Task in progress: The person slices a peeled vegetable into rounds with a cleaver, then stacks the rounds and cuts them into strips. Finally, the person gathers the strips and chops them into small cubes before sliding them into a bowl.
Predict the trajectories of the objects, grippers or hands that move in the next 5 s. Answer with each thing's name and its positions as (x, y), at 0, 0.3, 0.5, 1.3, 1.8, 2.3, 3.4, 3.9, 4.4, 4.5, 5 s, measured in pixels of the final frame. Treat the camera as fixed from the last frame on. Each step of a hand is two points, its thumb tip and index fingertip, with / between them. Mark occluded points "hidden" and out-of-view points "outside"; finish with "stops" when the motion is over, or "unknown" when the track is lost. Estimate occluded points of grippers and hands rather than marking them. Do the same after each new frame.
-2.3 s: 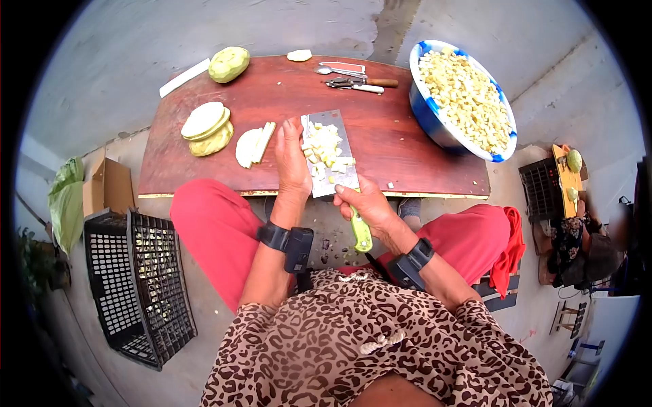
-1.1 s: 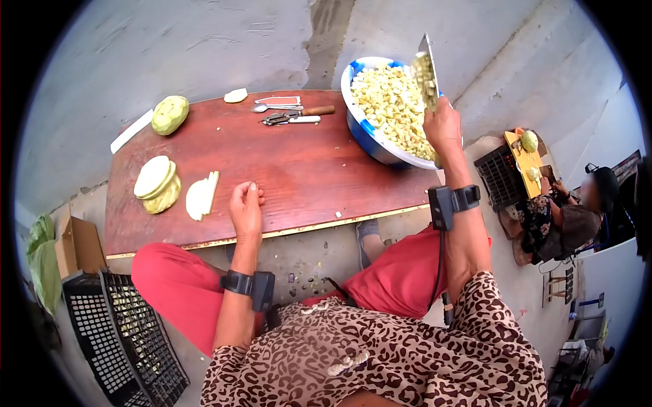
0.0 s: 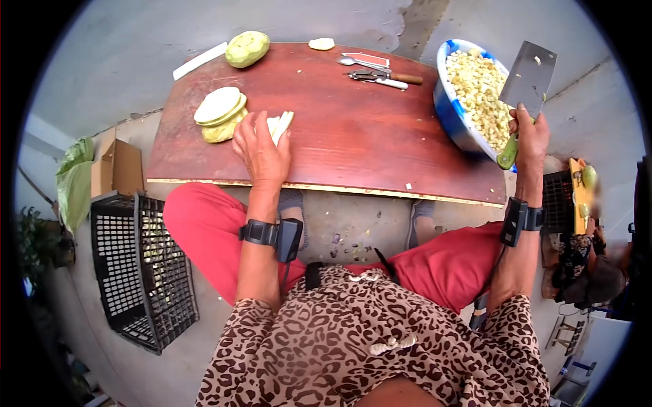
cleaver with green handle: (526, 90) (468, 77) (433, 84) (378, 121) (360, 128) (354, 135) (349, 133) (347, 135) (343, 122) (347, 119) (345, 136)
stacked half-round vegetable slices: (277, 127) (273, 131) (273, 129) (324, 138) (322, 139) (324, 142) (332, 141) stops
left hand: (287, 135)/(265, 112) (282, 143)/(254, 122) (283, 140)/(256, 122) (330, 151)/(309, 123) (328, 152)/(311, 127) (319, 151)/(298, 121) (335, 155)/(335, 131) stops
right hand: (517, 105)/(516, 106) (469, 107)/(468, 104) (437, 115)/(437, 109) (391, 156)/(398, 150) (376, 165)/(385, 159) (377, 171)/(386, 163) (374, 170)/(383, 166) (377, 174)/(380, 168) (369, 162)/(373, 156) (371, 160)/(377, 156) (379, 175)/(382, 171)

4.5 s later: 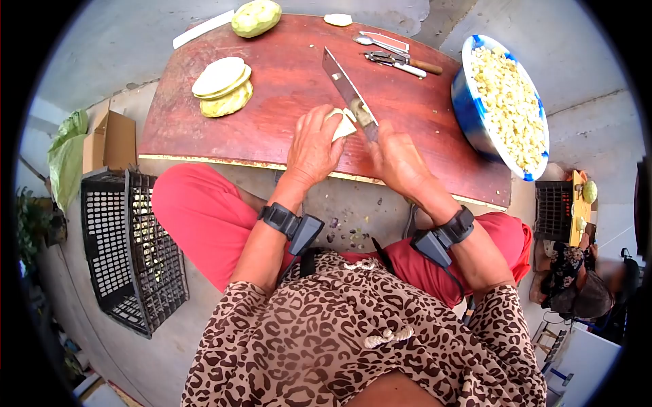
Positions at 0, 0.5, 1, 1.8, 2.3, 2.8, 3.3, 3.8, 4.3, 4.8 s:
cleaver with green handle: (356, 102) (353, 119) (351, 106) (338, 107) (348, 109) (345, 118) (340, 109) (343, 124) (335, 111) (338, 124)
stacked half-round vegetable slices: (342, 124) (342, 126) (340, 127) (340, 128) (335, 125) (333, 128) (333, 129) (331, 131) stops
left hand: (341, 139)/(340, 114) (342, 139)/(342, 118) (342, 140)/(339, 116) (339, 140)/(338, 121) (337, 138)/(328, 111) (338, 140)/(332, 118) (337, 141)/(330, 116) (333, 143)/(327, 119) (333, 143)/(328, 117) (330, 145)/(324, 122)
right hand: (377, 146)/(383, 142) (385, 162)/(388, 158) (371, 148)/(379, 143) (359, 145)/(367, 140) (372, 153)/(380, 147) (371, 161)/(378, 155) (361, 153)/(369, 143) (369, 165)/(377, 161) (355, 154)/(363, 147) (363, 166)/(370, 161)

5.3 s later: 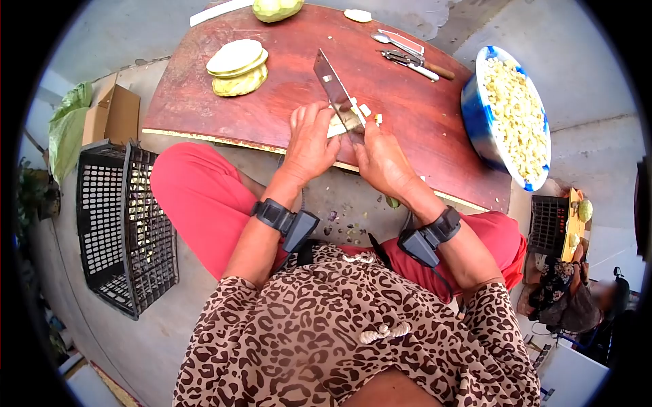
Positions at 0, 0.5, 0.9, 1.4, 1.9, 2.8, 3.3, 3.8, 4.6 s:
cleaver with green handle: (344, 103) (345, 117) (335, 104) (341, 117) (329, 106) (335, 121) (348, 108) (400, 123) (368, 132)
stacked half-round vegetable slices: (336, 123) (334, 126) (332, 126) (330, 127) (330, 128) (326, 129) (330, 122) (342, 118) (358, 111)
left hand: (335, 136)/(333, 110) (332, 136)/(330, 115) (332, 136)/(331, 113) (328, 138)/(326, 117) (327, 137)/(326, 118) (323, 142)/(321, 122) (323, 142)/(321, 122) (343, 145)/(325, 102) (370, 129)/(351, 92)
right hand: (359, 147)/(368, 140) (365, 159)/(371, 152) (354, 151)/(362, 145) (361, 161)/(366, 149) (350, 154)/(356, 147) (351, 166)/(358, 163) (360, 152)/(364, 140) (394, 155)/(396, 148) (358, 165)/(359, 157)

